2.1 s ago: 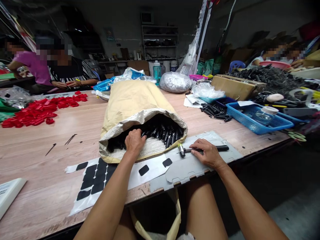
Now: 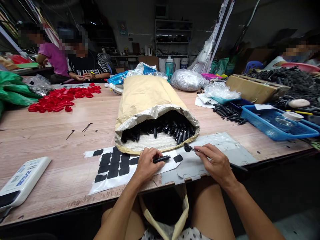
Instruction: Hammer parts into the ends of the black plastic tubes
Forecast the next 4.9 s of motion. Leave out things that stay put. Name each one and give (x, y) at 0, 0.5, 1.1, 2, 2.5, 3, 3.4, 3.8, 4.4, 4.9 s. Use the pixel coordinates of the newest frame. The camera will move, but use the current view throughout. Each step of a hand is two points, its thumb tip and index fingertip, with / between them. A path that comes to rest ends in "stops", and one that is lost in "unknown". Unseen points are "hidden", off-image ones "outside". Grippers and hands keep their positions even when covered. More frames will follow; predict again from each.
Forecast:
small mallet with black handle: (214, 159) (221, 154) (222, 154) (223, 154) (222, 153) (223, 153) (223, 153) (223, 153) (225, 155) (192, 173)
black plastic tube: (155, 131) (155, 131) (155, 131) (155, 131) (155, 131) (155, 131) (154, 128) (155, 137) (163, 161) (161, 160)
right hand: (199, 152)/(194, 147) (206, 148)/(204, 146) (207, 147)/(205, 145) (206, 147)/(205, 145) (206, 147)/(205, 146) (206, 147)/(205, 145) (206, 147)/(205, 145) (206, 147)/(205, 145) (209, 145)/(206, 141) (176, 163)/(168, 157)

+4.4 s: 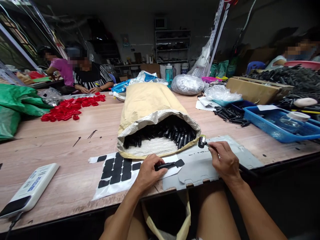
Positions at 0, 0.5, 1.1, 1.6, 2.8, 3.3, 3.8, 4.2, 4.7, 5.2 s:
small mallet with black handle: (226, 159) (193, 177) (214, 170) (242, 165) (237, 162) (238, 163) (237, 163) (237, 162) (237, 162) (232, 158)
left hand: (165, 168)/(165, 165) (166, 168)/(162, 167) (166, 166)/(165, 165) (160, 156)/(160, 168) (167, 214)/(163, 219) unknown
right hand: (210, 148)/(206, 144) (177, 167)/(168, 161) (195, 157)/(190, 152) (222, 149)/(220, 147) (218, 147)/(219, 143) (219, 146)/(218, 143) (219, 146)/(218, 143) (219, 147)/(218, 143) (219, 146)/(218, 143) (219, 144)/(217, 140)

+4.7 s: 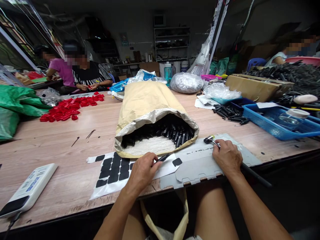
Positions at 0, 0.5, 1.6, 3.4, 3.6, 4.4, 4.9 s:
small mallet with black handle: (235, 161) (229, 157) (207, 173) (235, 164) stops
black plastic tube: hidden hidden hidden hidden hidden (138, 143) (162, 161)
right hand: (217, 145)/(216, 142) (216, 143)/(214, 139) (190, 157)/(185, 150) (217, 146)/(215, 142) stops

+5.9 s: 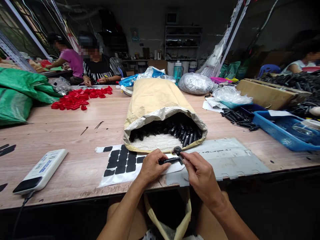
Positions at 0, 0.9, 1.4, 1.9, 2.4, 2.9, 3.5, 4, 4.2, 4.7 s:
small mallet with black handle: (202, 179) (237, 174) (237, 174) (237, 174) (237, 174) (237, 174) (237, 174) (236, 174) (235, 174) (209, 184)
black plastic tube: (169, 161) (163, 161) (164, 160) (170, 159) (172, 162) (174, 165) (172, 164) (170, 162) stops
left hand: (168, 163)/(168, 162) (169, 163)/(166, 158) (170, 162)/(170, 155) (168, 161)/(172, 157) (167, 162)/(172, 160) stops
right hand: (185, 161)/(178, 155) (184, 159)/(181, 150) (174, 156)/(171, 153) (175, 162)/(173, 157) (176, 165)/(174, 162) (174, 168)/(175, 166) (173, 165)/(175, 169) (218, 159)/(222, 155) (222, 160)/(224, 162) (198, 170)/(190, 157)

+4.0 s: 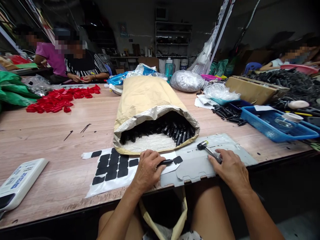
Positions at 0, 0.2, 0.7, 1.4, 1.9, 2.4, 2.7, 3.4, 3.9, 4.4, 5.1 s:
small mallet with black handle: (229, 169) (227, 170) (204, 184) (211, 183) (233, 172) (228, 163) stops
black plastic tube: (164, 163) (164, 162) (163, 164) (162, 164) (162, 162) (163, 161) (176, 191) hidden hidden hidden hidden
black plastic tube: hidden hidden hidden hidden hidden hidden hidden hidden hidden (173, 139) (163, 161)
left hand: (165, 165)/(168, 161) (166, 165)/(168, 162) (165, 166)/(167, 162) (165, 166)/(167, 162) (164, 165)/(166, 161) (164, 160)/(166, 160) (173, 191)/(177, 190) unknown
right hand: (211, 155)/(215, 152) (215, 157)/(217, 158) (192, 169)/(184, 156) (198, 170)/(190, 155) (220, 160)/(215, 152) (218, 152)/(215, 146) (216, 152)/(215, 145) stops

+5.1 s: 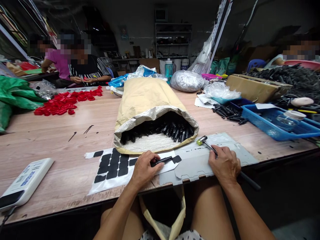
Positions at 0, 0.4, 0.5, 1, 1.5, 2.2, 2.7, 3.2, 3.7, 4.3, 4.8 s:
small mallet with black handle: (226, 162) (218, 166) (207, 170) (189, 178) (199, 176) (235, 167) (230, 164) stops
left hand: (162, 163)/(160, 161) (161, 165)/(162, 161) (160, 165)/(162, 161) (161, 164)/(162, 163) (160, 165)/(162, 161) (159, 165)/(162, 160) (160, 164)/(161, 159) (160, 160)/(162, 159) (159, 157)/(159, 164) (162, 202)/(161, 209) unknown
right hand: (214, 151)/(213, 146) (203, 152)/(199, 146) (192, 157)/(187, 150) (180, 169)/(169, 161) (186, 164)/(178, 156) (220, 150)/(219, 146) (219, 149)/(218, 144) stops

